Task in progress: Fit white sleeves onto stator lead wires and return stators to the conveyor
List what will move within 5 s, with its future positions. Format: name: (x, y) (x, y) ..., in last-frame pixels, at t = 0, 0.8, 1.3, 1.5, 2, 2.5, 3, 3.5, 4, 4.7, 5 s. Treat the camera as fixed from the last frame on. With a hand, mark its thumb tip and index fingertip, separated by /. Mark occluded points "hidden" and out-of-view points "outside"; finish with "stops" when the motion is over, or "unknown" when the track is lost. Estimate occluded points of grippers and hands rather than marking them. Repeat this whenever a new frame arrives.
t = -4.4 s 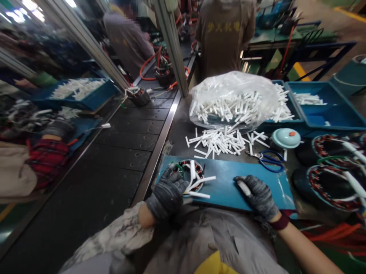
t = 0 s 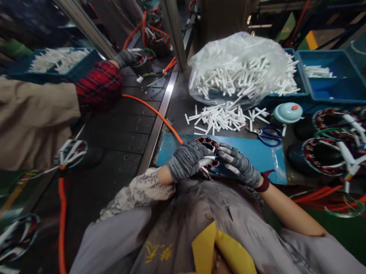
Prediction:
short white sleeve: hidden hidden hidden hidden hidden hidden (236, 150) (226, 151) (223, 150) stops
left hand: (210, 160)/(211, 153) (196, 160)/(199, 156) (205, 161)/(196, 160) (217, 158)/(210, 154) (187, 167)/(194, 156) (208, 168)/(203, 145) (202, 168)/(209, 159) (198, 166)/(212, 160) (201, 165)/(208, 157) (204, 170)/(212, 153) (203, 167)/(208, 155)
right hand: (227, 166)/(217, 156) (202, 161)/(199, 156) (210, 162)/(207, 154) (220, 157)/(219, 152) (212, 169)/(219, 160) (232, 134)/(232, 133) (241, 149)/(237, 147) (229, 154)/(225, 149) (226, 148)/(225, 152) (221, 135)/(217, 133) (230, 137)/(226, 133)

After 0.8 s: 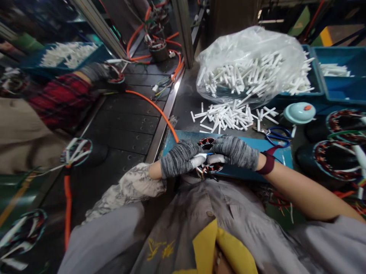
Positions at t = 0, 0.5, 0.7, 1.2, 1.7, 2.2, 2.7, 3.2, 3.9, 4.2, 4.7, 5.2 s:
copper-wound stator with orange cable: (208, 155) (209, 155) (213, 155) (209, 155) (209, 150) (208, 147) stops
short white sleeve: hidden hidden hidden hidden hidden (243, 149) (233, 150) stops
left hand: (202, 158)/(205, 154) (211, 159)/(202, 157) (223, 157)/(215, 152) (193, 165)/(200, 153) (214, 166)/(209, 143) (208, 166)/(215, 158) (204, 164)/(218, 159) (207, 163)/(214, 155) (210, 168)/(218, 151) (209, 165)/(214, 153) stops
right hand: (209, 159)/(205, 154) (217, 160)/(213, 152) (228, 155)/(225, 150) (218, 167)/(224, 159) (239, 133)/(239, 131) (249, 148)/(244, 146) (237, 153)/(231, 148) (234, 146)/(232, 150) (227, 133)/(223, 131) (237, 136)/(232, 132) (230, 131)/(230, 130) (233, 160)/(229, 157)

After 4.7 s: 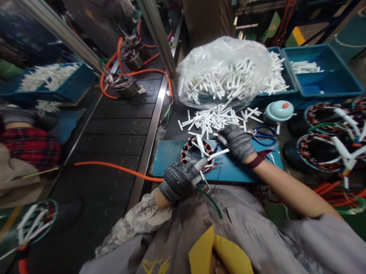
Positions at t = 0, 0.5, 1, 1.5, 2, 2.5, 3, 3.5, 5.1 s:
copper-wound stator with orange cable: (197, 156) (197, 154) (197, 155) (196, 154) (197, 155) (191, 156) (121, 174) (80, 161) (50, 190)
short white sleeve: (220, 153) (220, 152) (220, 153) (219, 153) (219, 152) (209, 148) (109, 156) hidden hidden
short white sleeve: hidden (226, 162) (225, 163) (213, 168) (217, 168) (213, 166) (94, 155) hidden hidden
left hand: (200, 172)/(204, 161) (200, 172)/(205, 159) (200, 173)/(206, 159) (201, 173)/(206, 158) (199, 174)/(201, 156) (198, 175)/(196, 166) (110, 166)/(116, 167) (112, 141)/(102, 140) (90, 148)/(74, 143)
right hand: (218, 135)/(219, 134) (222, 165)/(220, 162) (227, 163)/(223, 162) (216, 167)/(209, 166) (237, 153)/(229, 154) (238, 158)/(237, 157) (239, 162)/(237, 158) (239, 162)/(236, 158) (244, 165)/(234, 161)

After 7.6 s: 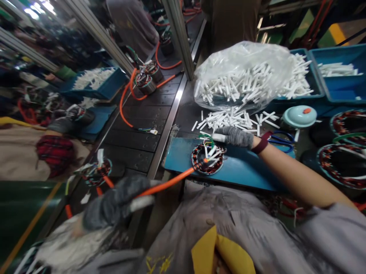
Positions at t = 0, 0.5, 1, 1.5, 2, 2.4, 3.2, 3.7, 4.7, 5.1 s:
copper-wound stator with orange cable: (208, 158) (207, 160) (206, 161) (206, 159) (207, 156) (204, 158) (202, 159) (201, 160) (203, 160) (200, 156)
left hand: (150, 193)/(162, 180) (202, 164)/(215, 159) (207, 154)/(206, 148) (212, 156)/(212, 151) (206, 153)/(205, 148) (208, 157)/(206, 158) (198, 160)/(198, 159) (199, 161)/(199, 161) (206, 176)/(202, 158) (207, 166)/(205, 147)
right hand: (210, 137)/(215, 143) (216, 159)/(220, 157) (214, 157)/(210, 148) (216, 153)/(212, 150) (209, 148)/(207, 145) (217, 157)/(213, 148) (203, 161)/(201, 161) (200, 161)/(205, 161) (224, 169)/(219, 161) (223, 147)/(224, 144)

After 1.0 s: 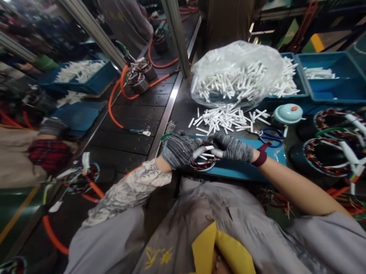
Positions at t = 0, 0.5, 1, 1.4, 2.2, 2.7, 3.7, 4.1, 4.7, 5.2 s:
copper-wound stator with orange cable: (204, 155) (204, 153) (205, 151) (202, 152) (200, 153) (200, 153) (202, 153) (197, 151) (199, 147) (199, 147)
left hand: (205, 149)/(203, 143) (209, 151)/(209, 146) (203, 148)/(202, 144) (206, 151)/(203, 153) (195, 155)/(195, 155) (197, 156)/(196, 156) (203, 170)/(200, 152) (203, 161)/(201, 143) (197, 165)/(202, 157) (196, 165)/(203, 156)
right hand: (211, 152)/(207, 144) (213, 148)/(209, 145) (206, 144)/(203, 141) (214, 151)/(210, 143) (201, 155)/(198, 156) (199, 154)/(203, 155) (221, 163)/(216, 155) (219, 143)/(220, 140) (231, 141)/(229, 136) (226, 138)/(221, 137)

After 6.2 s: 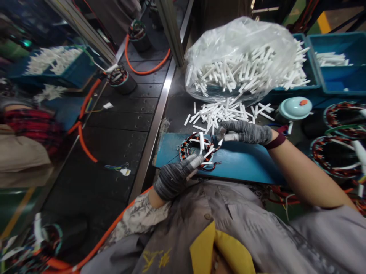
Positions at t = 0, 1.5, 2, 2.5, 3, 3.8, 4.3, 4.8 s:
short white sleeve: (221, 142) (214, 152) (224, 147) (219, 151) (223, 151) stops
short white sleeve: hidden hidden hidden hidden hidden hidden (233, 159) (222, 166)
left hand: (193, 168)/(202, 158) (196, 165)/(206, 153) (196, 166)/(206, 152) (197, 165)/(206, 152) (198, 166)/(207, 154) (201, 168)/(205, 154) (201, 169)/(205, 155) (204, 170)/(205, 155)
right hand: (223, 140)/(217, 141) (213, 154)/(218, 155) (222, 156)/(218, 150) (216, 155)/(216, 155) (220, 134)/(221, 137) (226, 129)/(232, 129) (233, 159)/(231, 154) (219, 172)/(209, 166)

